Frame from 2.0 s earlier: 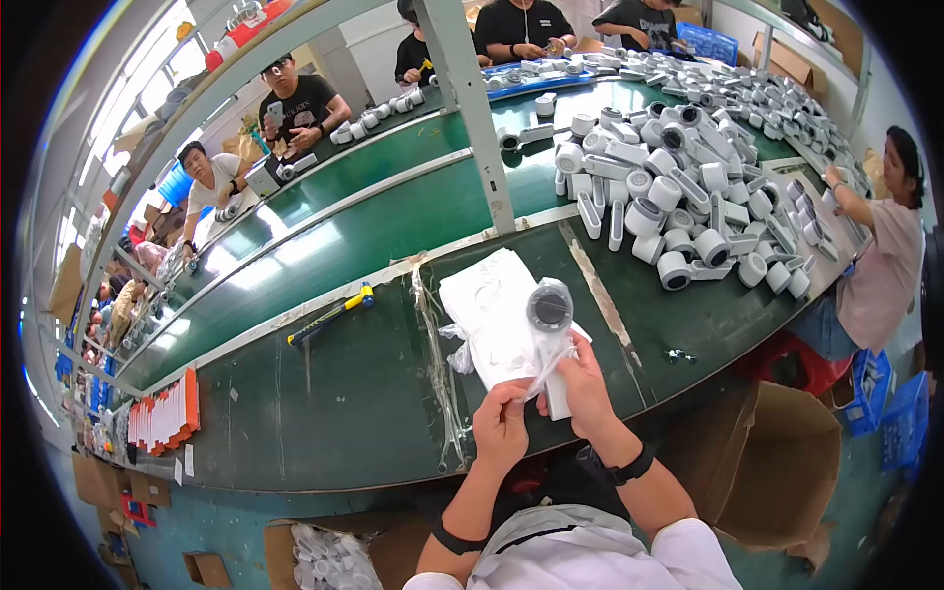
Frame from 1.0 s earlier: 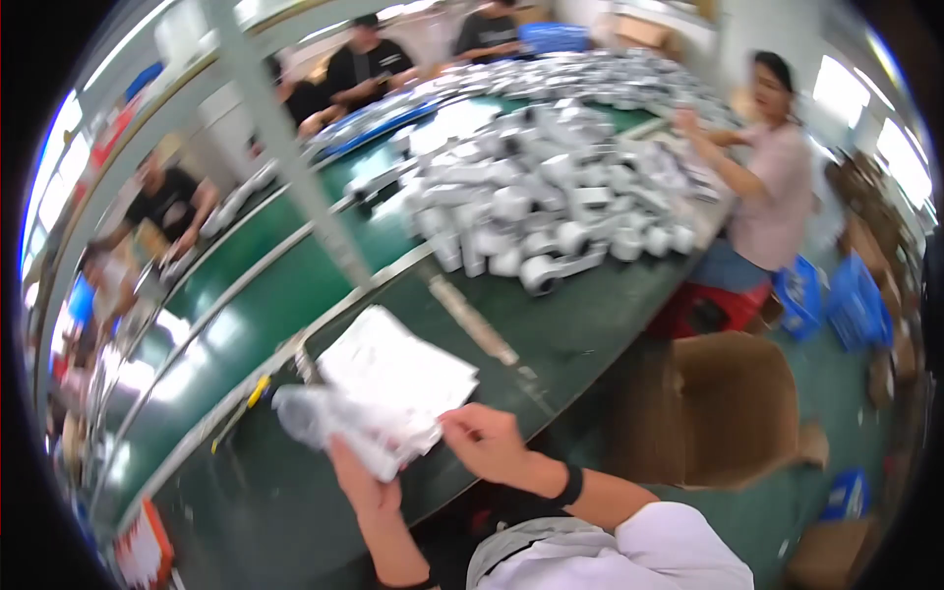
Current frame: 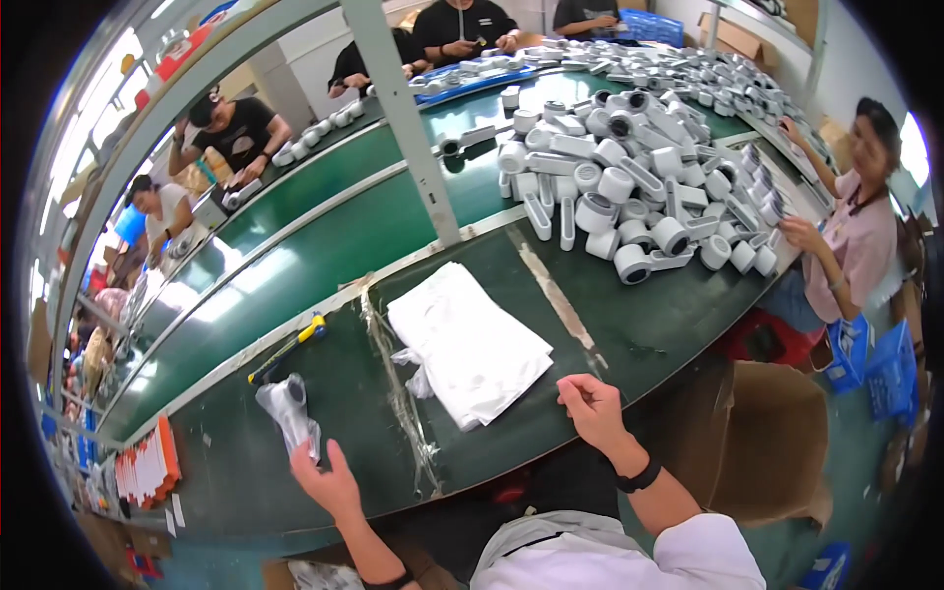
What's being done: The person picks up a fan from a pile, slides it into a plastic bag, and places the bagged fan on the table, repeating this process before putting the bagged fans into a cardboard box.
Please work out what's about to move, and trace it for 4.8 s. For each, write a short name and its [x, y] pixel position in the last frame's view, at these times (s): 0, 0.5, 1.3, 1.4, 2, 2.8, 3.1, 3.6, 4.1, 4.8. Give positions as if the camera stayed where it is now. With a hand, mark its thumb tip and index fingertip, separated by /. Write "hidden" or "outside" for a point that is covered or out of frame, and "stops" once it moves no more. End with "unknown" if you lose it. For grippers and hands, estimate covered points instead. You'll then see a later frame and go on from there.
white handheld fan: hidden hidden [740, 281] [748, 279] [754, 235] [684, 174] [644, 152] [712, 167] [658, 295] [681, 195]
white handheld fan: [625, 164] [625, 164] [625, 164] [625, 164] [625, 164] [625, 164] [625, 164] [642, 164] [586, 305] [580, 310]
left hand: [331, 447]/[310, 440] [370, 450]/[363, 444] [385, 435]/[377, 426] [385, 436]/[377, 427] [380, 440]/[377, 435] [382, 443]/[379, 440] stops
right hand: [567, 384]/[564, 383] [703, 242]/[702, 214] [719, 308]/[724, 299] [727, 302]/[729, 297] [739, 256]/[748, 254] [667, 205]/[671, 200] [645, 192]/[658, 177] [677, 190]/[687, 186] [628, 317]/[636, 311] [674, 223]/[676, 216]

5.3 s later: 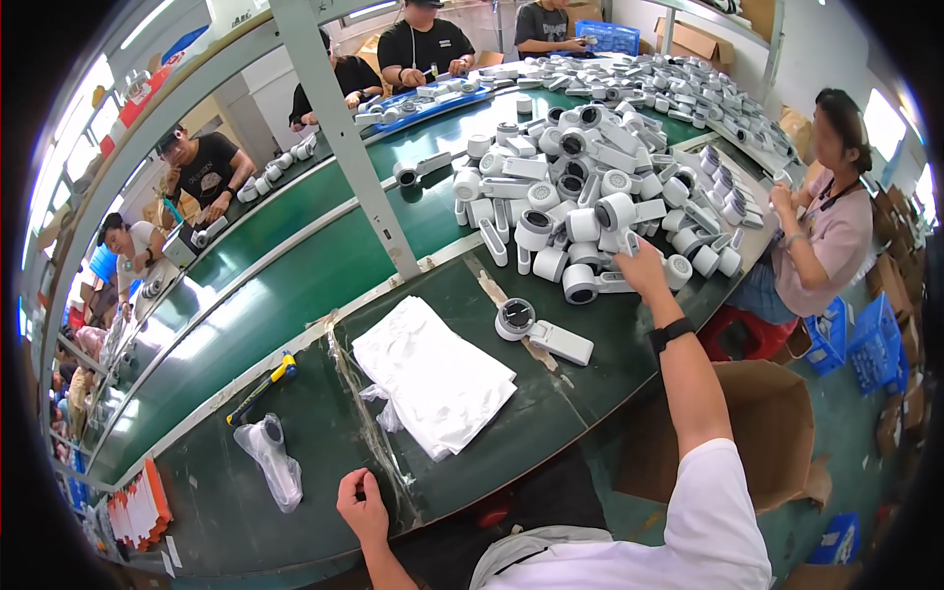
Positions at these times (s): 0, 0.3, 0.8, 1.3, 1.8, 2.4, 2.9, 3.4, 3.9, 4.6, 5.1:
white handheld fan: [619, 223] [605, 250] [634, 336] [630, 360] [564, 401] [548, 419] [531, 432] [533, 430] [498, 464] [494, 467] [493, 449]
left hand: [367, 475]/[365, 473] [367, 476]/[365, 473] [462, 436]/[455, 418] [459, 410]/[457, 396] [470, 419]/[452, 401] [450, 404]/[448, 397] [470, 420]/[460, 407] [455, 408]/[455, 401] [448, 403]/[452, 395] [470, 424]/[470, 419] [465, 429]/[465, 422]
right hand: [617, 255]/[619, 242] [602, 282]/[613, 263] [612, 359]/[616, 351] [607, 383]/[611, 374] [554, 430]/[557, 409] [542, 450]/[541, 431] [534, 460]/[529, 440] [534, 459]/[531, 437] [518, 484]/[503, 447] [520, 483]/[515, 408] [514, 468]/[503, 419]

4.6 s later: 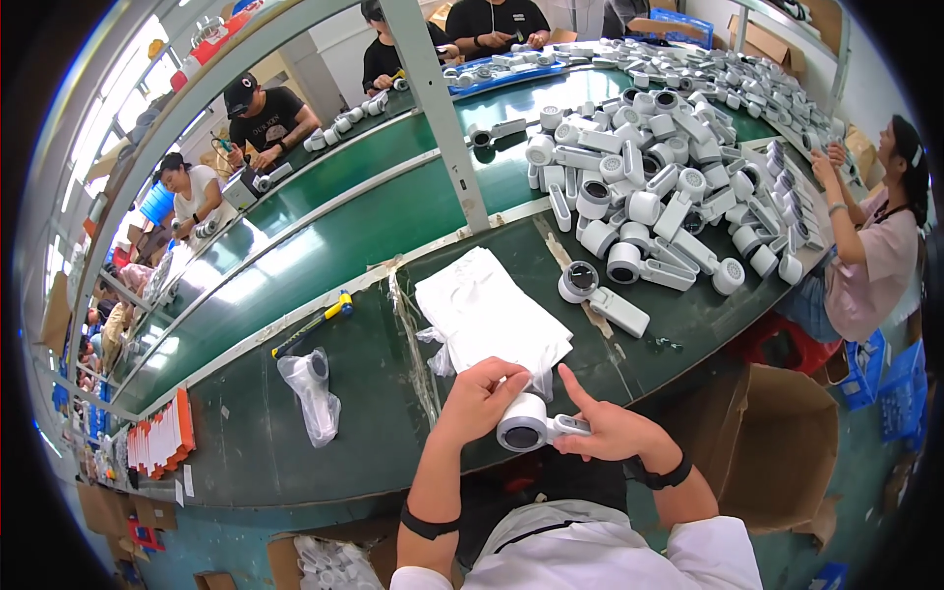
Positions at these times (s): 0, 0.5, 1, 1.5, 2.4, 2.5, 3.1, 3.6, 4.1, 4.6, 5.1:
white handheld fan: [537, 425] [538, 407] [547, 398] [552, 383] [535, 359] [514, 370] [485, 387] [408, 367] [335, 382] stops
clear plastic bag: [528, 369] [524, 371] [535, 381] [536, 364] [532, 358] [507, 360] [480, 376] [408, 367] [338, 386] stops
left hand: [521, 378]/[522, 374] [516, 381]/[516, 375] [532, 395]/[531, 386] [530, 393]/[525, 380] [499, 396]/[503, 379] [501, 386]/[504, 368] [474, 389]/[492, 376] [425, 402]/[416, 375] [352, 410]/[324, 407] [395, 432]/[383, 423] [418, 423]/[410, 414]
right hand: [560, 444]/[566, 369] [556, 429]/[552, 379] [557, 419]/[555, 372] [554, 397]/[561, 359] [541, 368]/[534, 351] [526, 377]/[510, 367] [526, 364]/[525, 360] [512, 437]/[510, 431] [523, 426]/[527, 419] [598, 356]/[601, 349] [623, 330]/[629, 314]

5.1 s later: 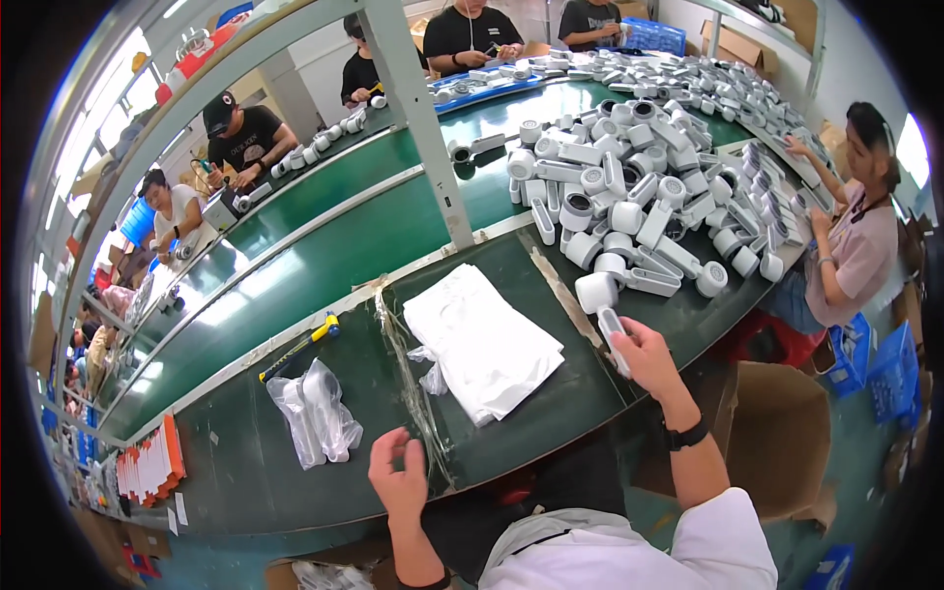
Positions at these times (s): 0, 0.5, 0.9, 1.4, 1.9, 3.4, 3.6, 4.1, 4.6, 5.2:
white handheld fan: [606, 316] [616, 362] [585, 362] [547, 331] [588, 343] [559, 289] [585, 307] [536, 378] [553, 377] [615, 377]
clear plastic bag: hidden hidden [494, 366] [501, 375] [507, 359] [506, 360] [507, 355] [497, 379] [494, 379] [531, 374]
left hand: [415, 441]/[406, 432] [515, 391]/[512, 383] [495, 364]/[495, 359] [501, 364]/[502, 357] [498, 357]/[484, 350] [500, 355]/[495, 353] [513, 352]/[506, 349] [493, 365]/[493, 356] [478, 358]/[474, 352] [514, 357]/[510, 357]
right hand: [613, 338]/[618, 323] [602, 403]/[595, 375] [567, 403]/[566, 381] [526, 367]/[537, 355] [575, 381]/[581, 366] [560, 329]/[572, 311] [571, 347]/[573, 333] [548, 393]/[536, 352] [579, 400]/[565, 350] [615, 415]/[604, 352]

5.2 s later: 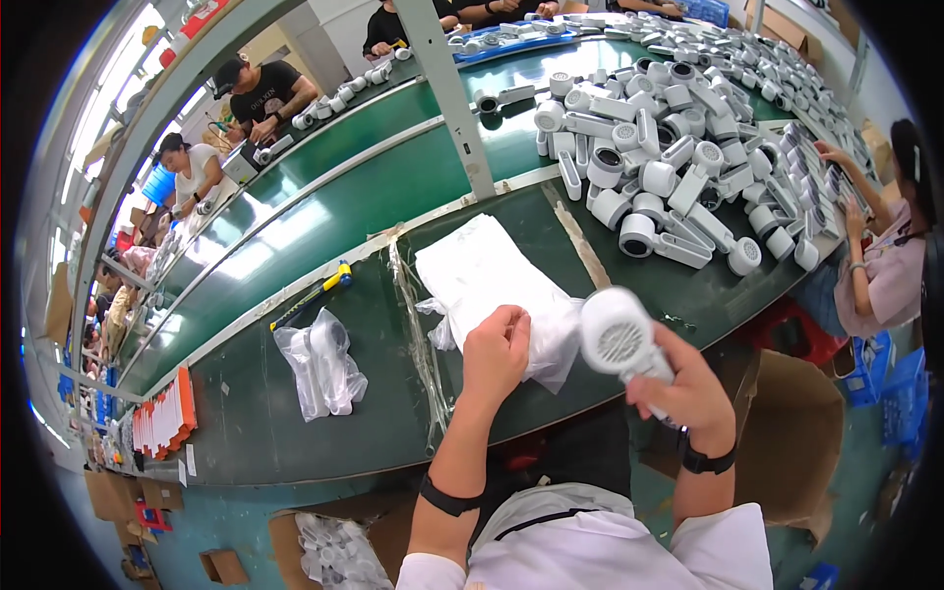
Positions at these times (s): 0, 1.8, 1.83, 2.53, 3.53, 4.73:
white handheld fan: [631, 350] [558, 316] [559, 309] [443, 358] [284, 386] [282, 380]
clear plastic bag: [543, 336] [554, 316] [555, 313] [453, 358] [286, 385] [283, 382]
left hand: [527, 317]/[523, 317] [576, 377]/[579, 368] [578, 379]/[580, 370] [447, 348]/[468, 333] [307, 406]/[287, 399] [569, 380]/[563, 362]
right hand: [627, 392]/[622, 321] [563, 346]/[579, 296] [564, 342]/[582, 289] [496, 351]/[492, 333] [523, 416]/[527, 411] [675, 291]/[680, 269]

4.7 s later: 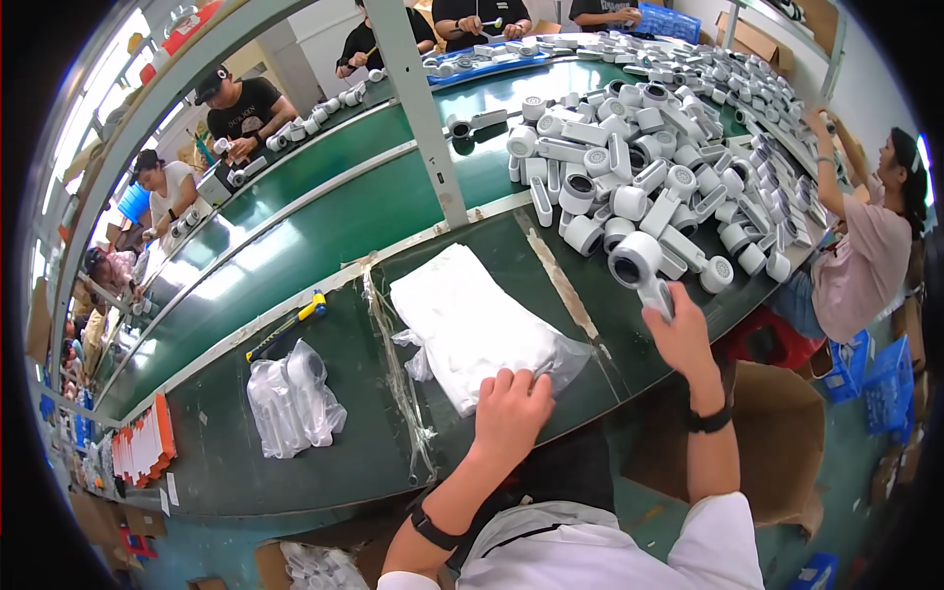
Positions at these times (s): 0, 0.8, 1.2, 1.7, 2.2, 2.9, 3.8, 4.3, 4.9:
white handheld fan: [645, 276] [571, 315] [576, 313] [597, 333] [561, 393] [570, 408] [558, 371] [559, 352] [485, 365]
clear plastic bag: [546, 363] [522, 344] [520, 352] [520, 352] [523, 348] [527, 350] [536, 358] [557, 349] [499, 369]
left hand: [551, 404]/[545, 387] [523, 366]/[524, 365] [495, 354]/[498, 342] [486, 332]/[495, 330] [524, 348]/[529, 343] [523, 353]/[528, 347] [538, 378]/[541, 368] [576, 424]/[583, 402] [471, 384]/[499, 368]
right hand: [654, 313]/[659, 292] [537, 353]/[549, 338] [544, 350]/[557, 329] [566, 370]/[578, 351] [583, 414]/[565, 354] [585, 433]/[566, 369] [556, 387]/[561, 347] [558, 370]/[571, 323] [537, 365]/[539, 356]

